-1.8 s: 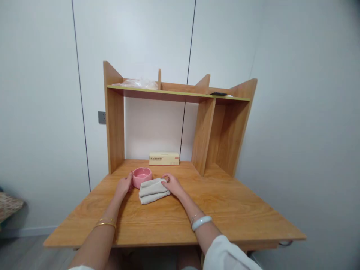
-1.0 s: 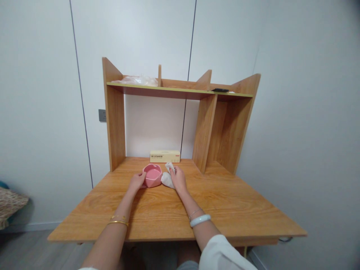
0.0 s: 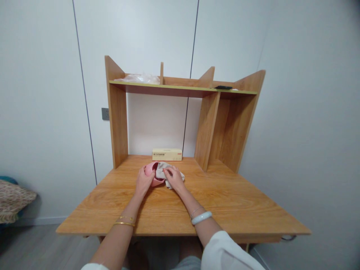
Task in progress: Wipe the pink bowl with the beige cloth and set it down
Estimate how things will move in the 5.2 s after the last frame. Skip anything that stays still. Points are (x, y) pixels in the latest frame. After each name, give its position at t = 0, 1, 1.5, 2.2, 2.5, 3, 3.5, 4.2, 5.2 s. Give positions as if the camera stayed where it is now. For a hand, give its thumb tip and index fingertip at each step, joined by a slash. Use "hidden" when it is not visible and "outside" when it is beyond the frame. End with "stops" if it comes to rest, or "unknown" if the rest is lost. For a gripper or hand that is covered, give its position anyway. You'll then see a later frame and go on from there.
pink bowl: (155, 173) (161, 174) (162, 175) (162, 169) (162, 169) (162, 172) (164, 173) (163, 170) (164, 174)
beige cloth: (165, 172) (170, 176) (171, 177) (171, 178) (171, 178) (172, 176) (173, 178) (171, 178) (174, 177)
left hand: (154, 170)/(148, 166) (160, 178)/(154, 164) (162, 179)/(156, 165) (167, 180)/(159, 173) (165, 179)/(158, 173) (164, 180)/(157, 176) (165, 181)/(159, 173) stops
right hand: (164, 172)/(163, 172) (168, 173)/(175, 162) (169, 173)/(174, 163) (170, 172)/(178, 161) (171, 170)/(181, 161) (171, 168)/(177, 159) (173, 171)/(179, 161) (172, 170)/(177, 163) (173, 171)/(179, 161)

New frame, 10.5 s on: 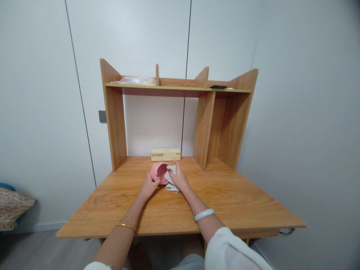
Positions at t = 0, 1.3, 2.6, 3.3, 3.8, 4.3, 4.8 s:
pink bowl: (160, 173) (159, 168) (182, 171) stops
beige cloth: (171, 178) (167, 199) (170, 198) (196, 191) (203, 194) (211, 196) (198, 191)
left hand: (160, 178)/(155, 176) (154, 170)/(155, 173) (154, 171)/(158, 177) (157, 174)/(160, 180) (162, 177)/(163, 186) (186, 188)/(188, 188) (195, 200)/(199, 200)
right hand: (170, 172)/(173, 164) (167, 167)/(166, 166) (171, 187)/(163, 189) (209, 184)/(208, 183) (222, 181)/(226, 192) (231, 195)/(226, 185) (201, 174)/(199, 167)

